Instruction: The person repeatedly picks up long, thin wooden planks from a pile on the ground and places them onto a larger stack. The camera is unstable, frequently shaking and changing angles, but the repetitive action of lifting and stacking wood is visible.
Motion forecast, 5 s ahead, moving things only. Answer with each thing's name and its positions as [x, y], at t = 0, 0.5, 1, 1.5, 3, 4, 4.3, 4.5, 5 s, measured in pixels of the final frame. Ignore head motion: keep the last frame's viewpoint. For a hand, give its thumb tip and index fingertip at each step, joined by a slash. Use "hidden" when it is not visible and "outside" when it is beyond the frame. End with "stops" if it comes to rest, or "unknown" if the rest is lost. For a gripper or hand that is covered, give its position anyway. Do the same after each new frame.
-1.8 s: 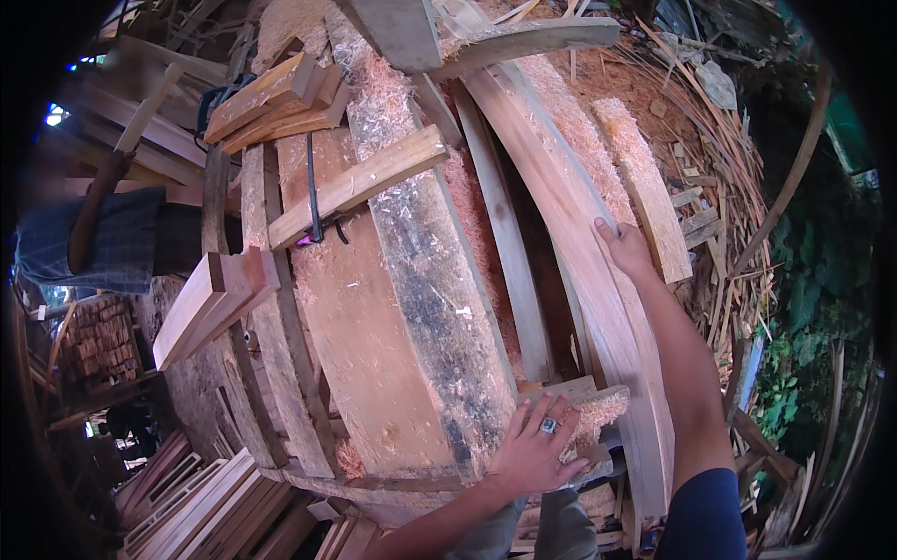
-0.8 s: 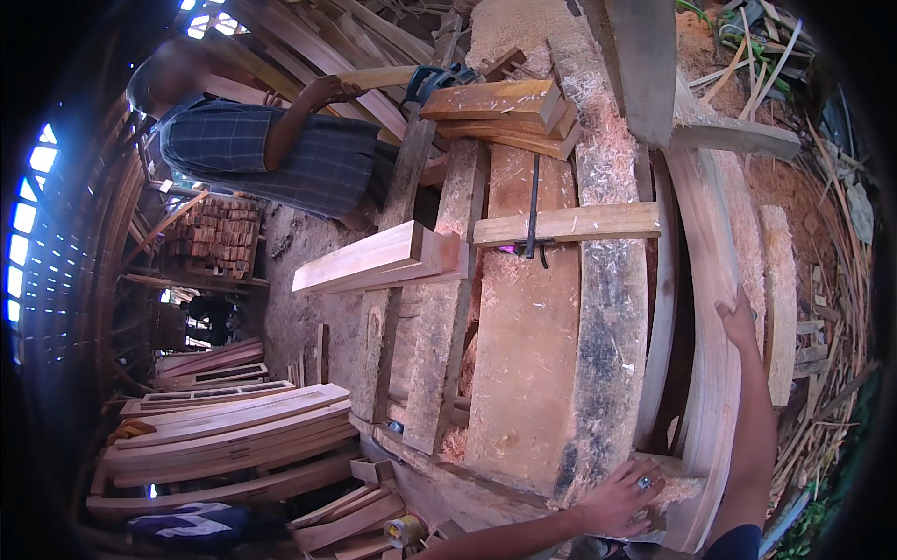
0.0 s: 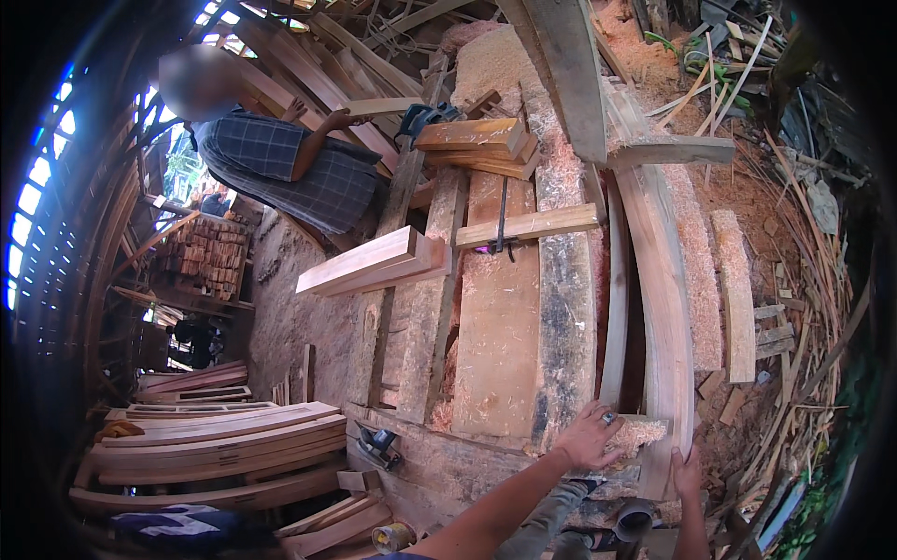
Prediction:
pinkish wooden plank: [663, 263] [663, 258] [666, 274] [662, 280] [672, 301] [663, 308] [660, 298] stops
right hand: [678, 450]/[691, 438] [673, 485]/[680, 485] [673, 477]/[682, 478] [676, 444]/[685, 445] [684, 463]/[691, 464] [668, 476]/[665, 478] [669, 459]/[660, 461] [671, 459]/[665, 466] [680, 452]/[664, 458]

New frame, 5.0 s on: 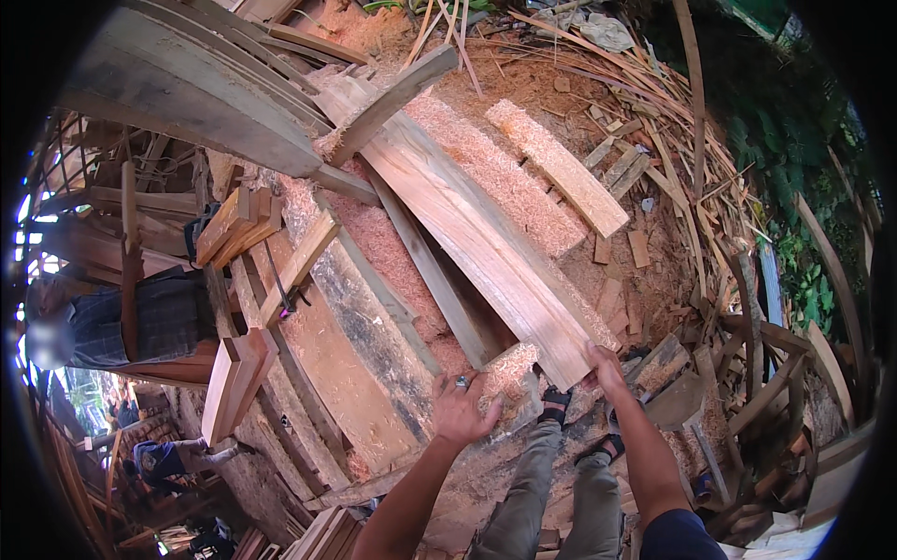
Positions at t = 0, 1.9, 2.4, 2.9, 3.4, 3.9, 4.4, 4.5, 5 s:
pinkish wooden plank: [457, 224] [454, 218] [465, 223] [473, 225] [464, 230] [469, 227] [480, 248] [486, 245] [510, 244]
left hand: [499, 398]/[483, 374] [499, 401]/[482, 375] [488, 271]/[476, 281] [503, 267]/[497, 273] [496, 275]/[488, 279] [505, 282]/[500, 285] [526, 298]/[521, 299] [529, 293]/[525, 295] [546, 277]/[534, 284]
right hand: [592, 340]/[584, 355] [593, 330]/[580, 347] [602, 318]/[592, 336] [602, 322]/[592, 342] [590, 331]/[584, 351] [600, 340]/[592, 357] [619, 358]/[613, 368] [625, 353]/[618, 363] [640, 334]/[631, 340]

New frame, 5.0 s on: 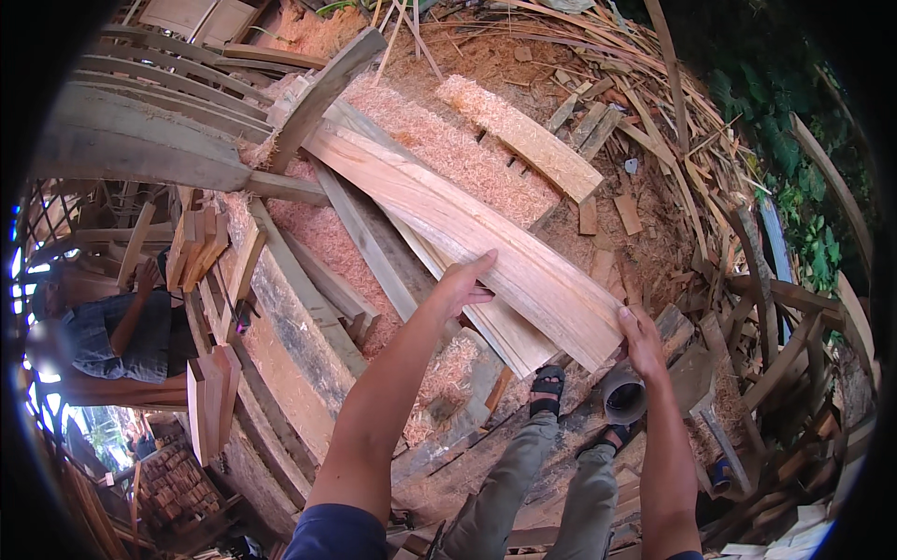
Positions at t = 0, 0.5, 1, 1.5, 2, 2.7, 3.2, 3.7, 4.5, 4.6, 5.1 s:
pinkish wooden plank: [448, 224] [434, 231] [411, 220] [392, 218] [375, 204] [364, 216] [372, 232] [363, 233] [365, 220] stops
cream plank with wavy grain: [435, 259] [435, 259] [435, 259] [435, 259] [435, 259] [435, 259] [435, 259] [435, 259] [402, 191] [404, 189] [414, 200]
left hand: [496, 256]/[489, 266] [484, 271]/[474, 278] [426, 238]/[424, 246] [333, 308]/[310, 278] [338, 309]/[319, 281] [339, 309]/[323, 281] [341, 309]/[325, 282] [343, 311]/[327, 283] stops
right hand: [621, 312]/[613, 320] [600, 336]/[592, 345] [538, 305]/[546, 317] [495, 296]/[522, 297] [457, 281]/[489, 281] [439, 315]/[470, 304] [463, 349]/[503, 337] [440, 329]/[478, 323] [492, 291]/[522, 271] [492, 290]/[521, 270] [556, 328]/[582, 336]

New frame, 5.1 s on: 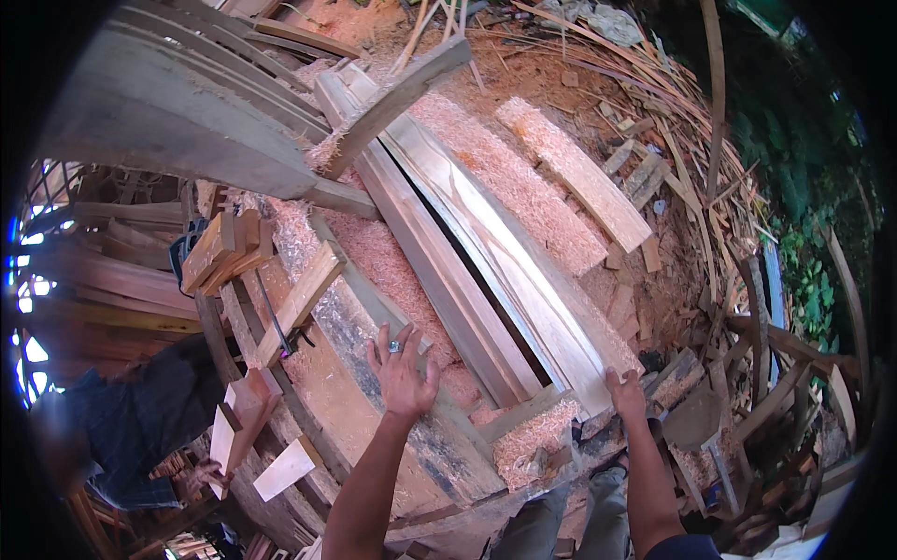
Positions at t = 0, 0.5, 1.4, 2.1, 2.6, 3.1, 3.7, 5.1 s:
cream plank with wavy grain: [485, 234] [498, 253] [495, 244] [485, 232] stops
left hand: [431, 363]/[417, 333] [427, 363]/[416, 337] [432, 358]/[423, 336] [434, 321]/[417, 304] [660, 467]/[671, 443] [595, 482]/[593, 464] [709, 539]/[709, 526] outside/[719, 553]
right hand: [610, 372]/[626, 378] [602, 387]/[620, 394] [598, 373]/[619, 365] [595, 547]/[600, 545] [631, 530]/[635, 522] [759, 529]/[750, 516] [758, 543]/[753, 534] outside

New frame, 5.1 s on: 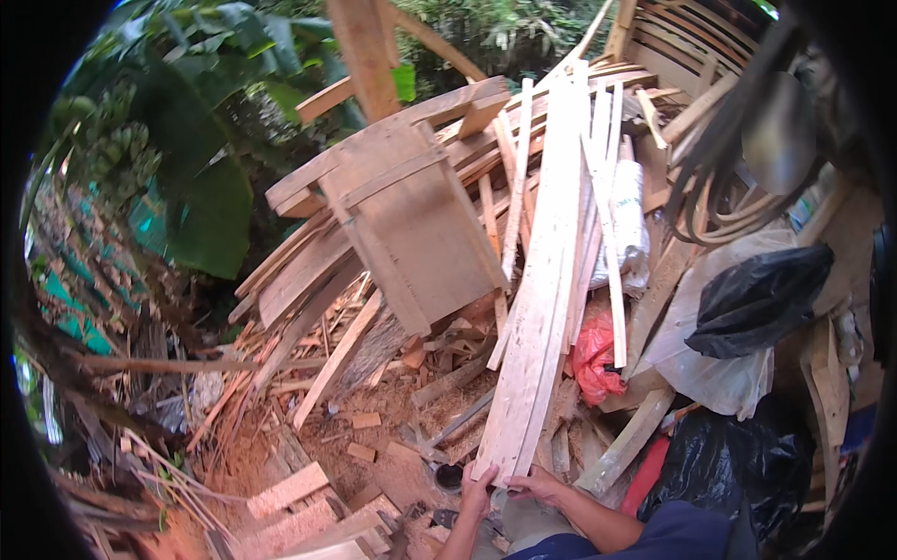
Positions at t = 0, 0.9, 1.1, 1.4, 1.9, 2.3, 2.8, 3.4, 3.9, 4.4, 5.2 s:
bunch of long whitish speckled planks: [549, 266] [498, 425] [462, 458] [432, 492] [434, 547] outside outside [332, 546] [326, 542] [315, 555] [311, 551]
left hand: [497, 465]/[487, 455] [426, 559]/[419, 554] outside [452, 526]/[450, 509] [450, 552]/[448, 540] outside outside outside outside/[302, 553] outside outside
right hand: [512, 473]/[509, 468] [540, 329]/[529, 333] [515, 349]/[504, 351] [477, 432]/[465, 430] [517, 492]/[507, 488] [493, 419]/[487, 409] [471, 466]/[468, 461] [383, 508]/[396, 493] [341, 501]/[361, 490] [339, 520]/[359, 513] [310, 535]/[324, 525]

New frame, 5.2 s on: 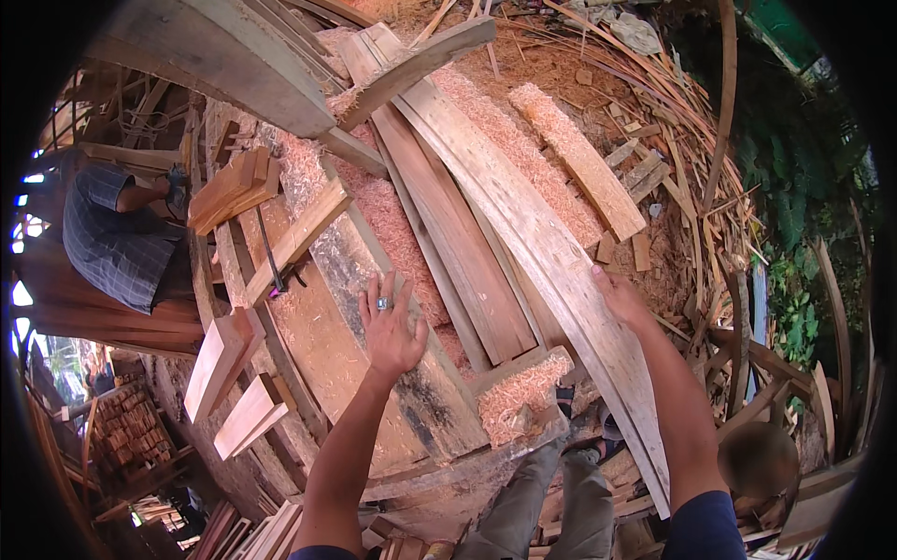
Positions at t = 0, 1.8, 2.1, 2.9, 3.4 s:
bunch of long whitish speckled planks: [547, 255] [502, 214] [498, 195] [488, 185] [464, 167]
right hand: [594, 269]/[597, 280] [557, 272]/[574, 249] [601, 360]/[614, 346] [558, 294]/[574, 278] [498, 260]/[533, 205]

